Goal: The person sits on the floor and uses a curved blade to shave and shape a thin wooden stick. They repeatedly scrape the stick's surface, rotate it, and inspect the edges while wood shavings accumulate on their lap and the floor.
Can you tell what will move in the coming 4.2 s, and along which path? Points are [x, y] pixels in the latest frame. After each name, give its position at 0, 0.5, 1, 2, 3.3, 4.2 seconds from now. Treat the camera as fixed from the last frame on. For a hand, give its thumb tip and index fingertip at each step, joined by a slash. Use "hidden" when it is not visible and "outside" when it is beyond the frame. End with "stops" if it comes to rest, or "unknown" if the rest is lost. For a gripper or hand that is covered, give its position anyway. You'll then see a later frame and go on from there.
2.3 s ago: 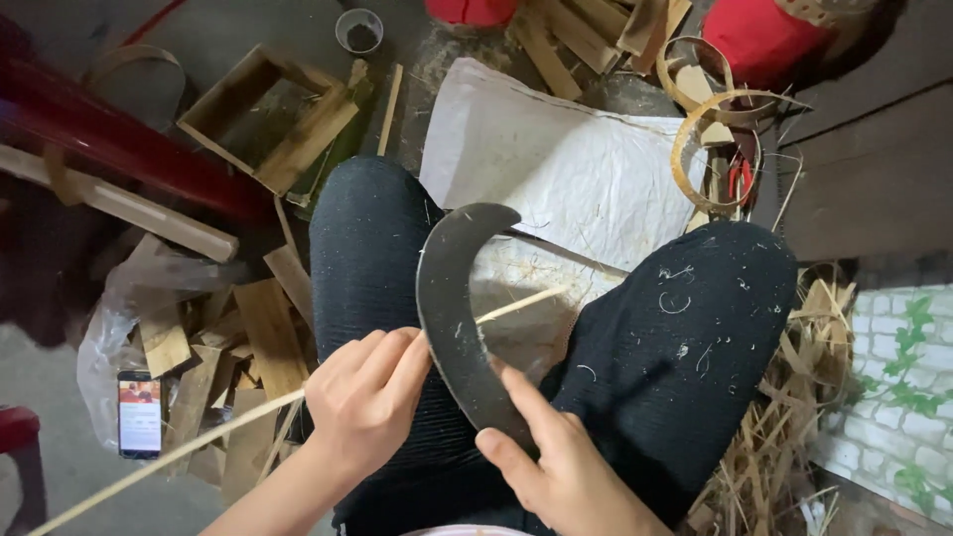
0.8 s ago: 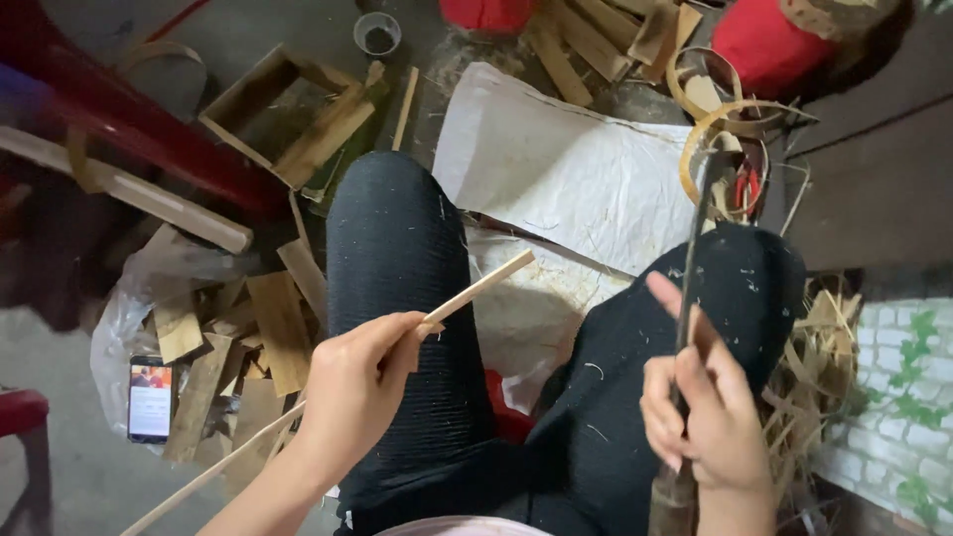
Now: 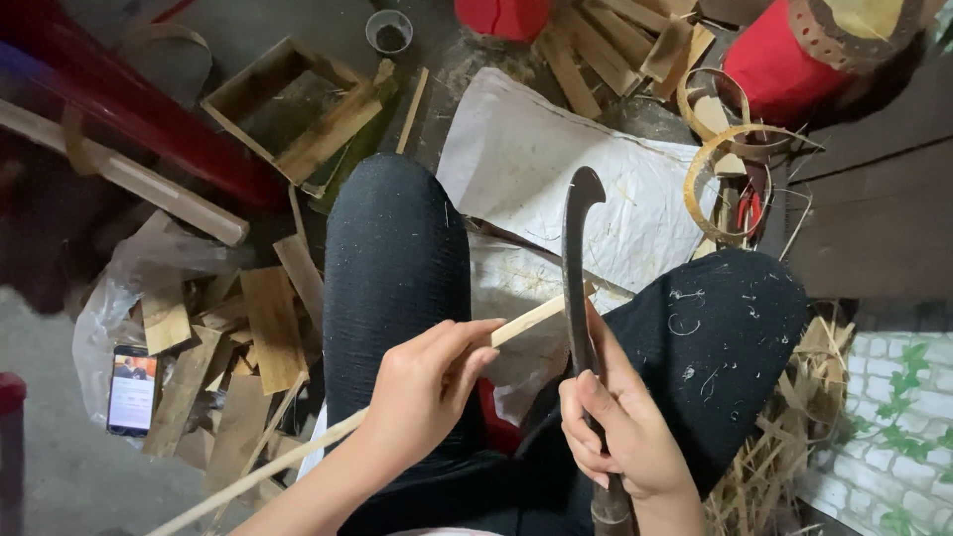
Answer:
curved hooked knife: [582, 345] [521, 364] [710, 326] [574, 362] [503, 386] [530, 373]
thin bamboo strip: [365, 417] [338, 417] [298, 444] [402, 381] [445, 396] [470, 385]
left hand: [490, 351]/[499, 326] [495, 341]/[504, 352] [442, 393]/[453, 393] [488, 363]/[491, 361] [481, 387]/[515, 385] [475, 386]/[484, 415]
right hand: [585, 372]/[575, 296] [519, 426]/[548, 353] [693, 348]/[710, 317] [576, 391]/[564, 315] [511, 458]/[540, 367] [539, 432]/[546, 347]

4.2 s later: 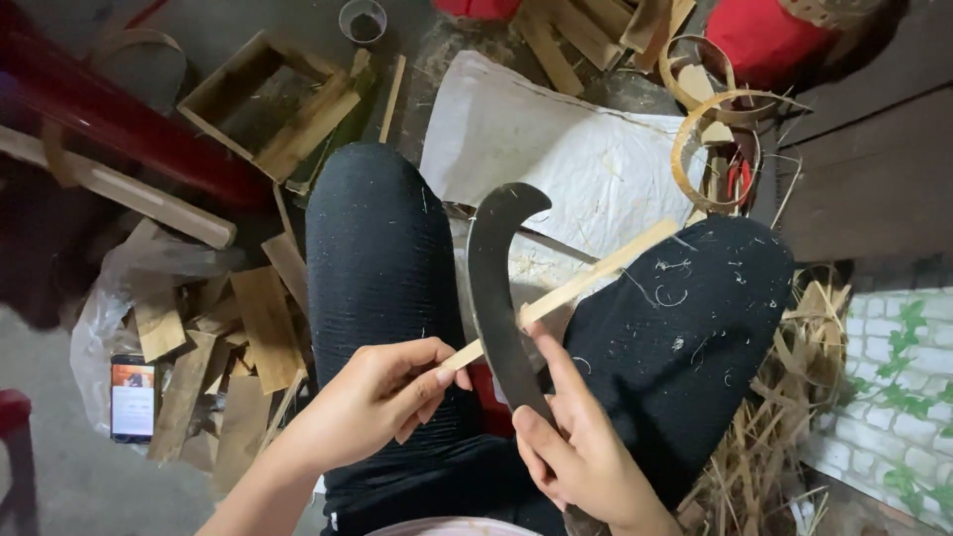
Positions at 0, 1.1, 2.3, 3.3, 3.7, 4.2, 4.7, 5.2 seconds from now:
curved hooked knife: [506, 350] [476, 368] [528, 353] [527, 348] [688, 340] [529, 354] [511, 356] [578, 359]
thin bamboo strip: [447, 366] [439, 379] [413, 399] [446, 381] [368, 413] [386, 398] [407, 413] [363, 420]
left hand: [452, 367]/[463, 396] [468, 375]/[465, 400] [453, 394]/[470, 394] [511, 346]/[496, 380] [469, 375]/[466, 403] [471, 371]/[471, 393] [507, 371]/[519, 384] [479, 367]/[481, 371]
right hand: [515, 407]/[523, 324] [494, 437]/[507, 337] [490, 332]/[525, 312] [531, 403]/[533, 317] [711, 314]/[664, 315] [538, 425]/[548, 322] [526, 438]/[544, 362] [575, 436]/[600, 336]

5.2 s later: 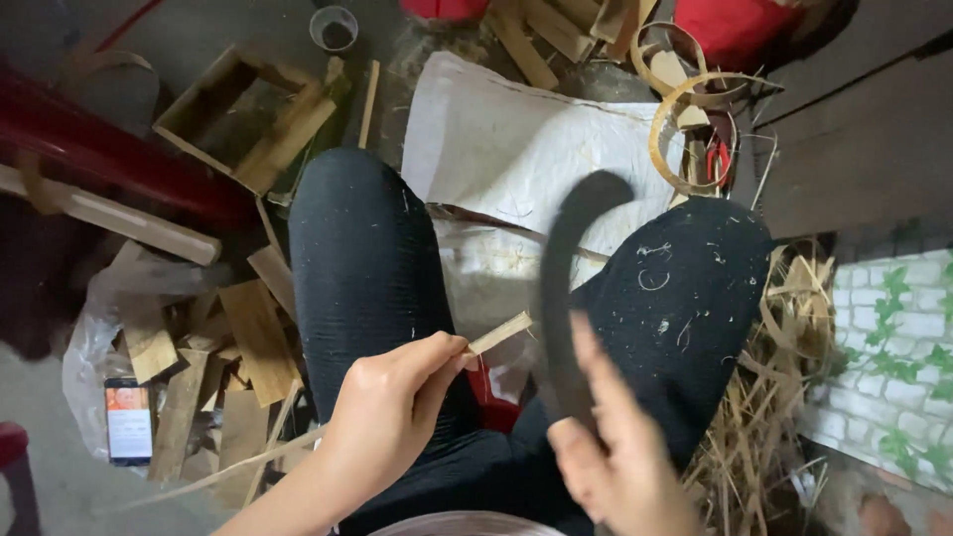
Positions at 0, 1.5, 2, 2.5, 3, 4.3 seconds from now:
curved hooked knife: [560, 345] [648, 310] [559, 333] [751, 267] [721, 217] [478, 375]
thin bamboo strip: [350, 420] [330, 427] [383, 426] hidden hidden [346, 434]
left hand: [462, 360]/[465, 364] [450, 355]/[461, 382] [462, 356]/[449, 397] [75, 213]/[153, 231] unknown
right hand: [561, 421]/[581, 322] [632, 351]/[671, 268] [558, 398]/[599, 321] [718, 250]/[768, 252] [686, 207]/[668, 196] [487, 459]/[526, 336]

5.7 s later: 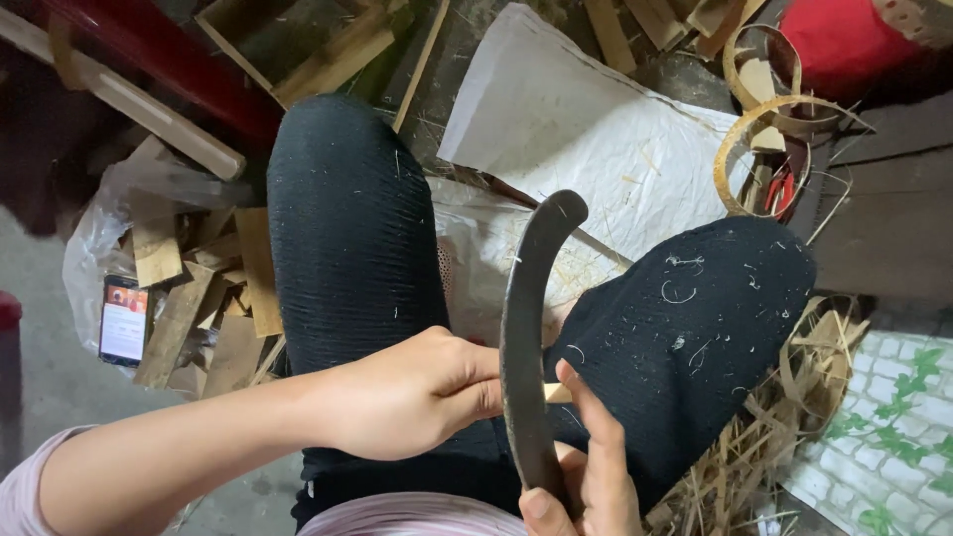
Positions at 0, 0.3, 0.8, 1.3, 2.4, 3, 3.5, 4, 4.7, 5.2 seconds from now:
curved hooked knife: [521, 384] [517, 392] [512, 388] [519, 380] [625, 393] [625, 396] [617, 401] [610, 398] [595, 402] [564, 393]
thin bamboo strip: [372, 409] [361, 413] [366, 399] [380, 425] [410, 431] [409, 429] [406, 443] [399, 461] [415, 438] [407, 441]
left hand: [518, 391]/[529, 427] [509, 405]/[493, 433] [496, 414]/[492, 426] [525, 409]/[531, 440] [569, 390]/[505, 419] [576, 405]/[512, 430] [569, 425]/[513, 442] [569, 426]/[503, 450] [564, 396]/[509, 433] [563, 409]/[498, 445]
right hand: [528, 475]/[568, 364] [527, 485]/[566, 377] [523, 485]/[559, 383] [533, 485]/[566, 376] [650, 502]/[618, 374] [647, 525]/[626, 390] [638, 526]/[594, 392] [633, 522]/[587, 402] [613, 534]/[615, 370] [583, 519]/[592, 374]

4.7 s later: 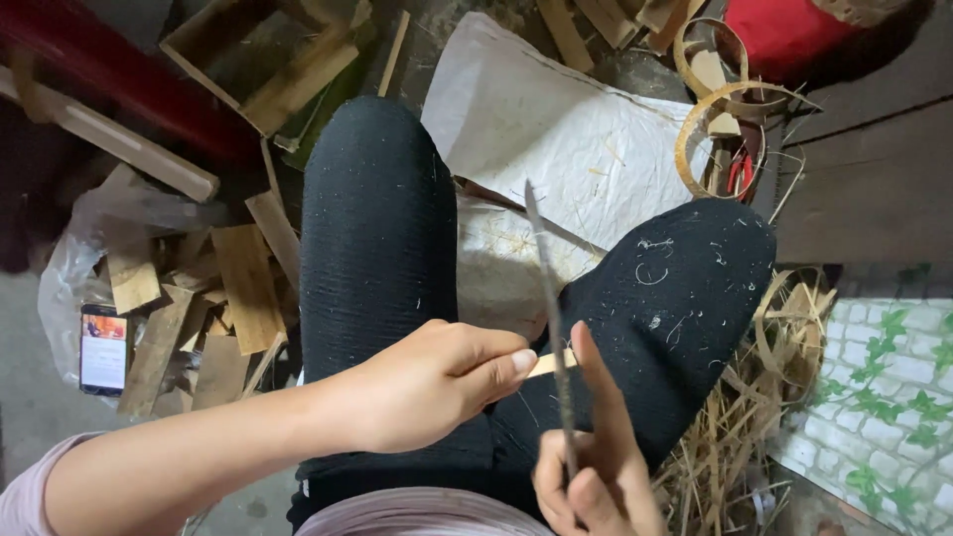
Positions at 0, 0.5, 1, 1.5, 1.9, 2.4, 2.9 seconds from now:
curved hooked knife: [560, 360] [533, 358] [518, 353] [650, 349] [596, 362] [580, 349] [576, 355]
thin bamboo strip: [395, 412] [386, 413] [384, 431] [403, 429] [397, 419] [385, 413] [372, 429]
left hand: [534, 360]/[484, 400] [532, 372]/[474, 411] [519, 380]/[549, 391] [514, 339]/[478, 386] [539, 353]/[496, 405] [545, 349]/[497, 386] [544, 356]/[500, 393]
right hand: [579, 471]/[580, 333] [555, 467]/[561, 341] [531, 437]/[542, 342] [660, 439]/[624, 320] [630, 449]/[585, 341] [609, 437]/[574, 328] [601, 447]/[572, 331]

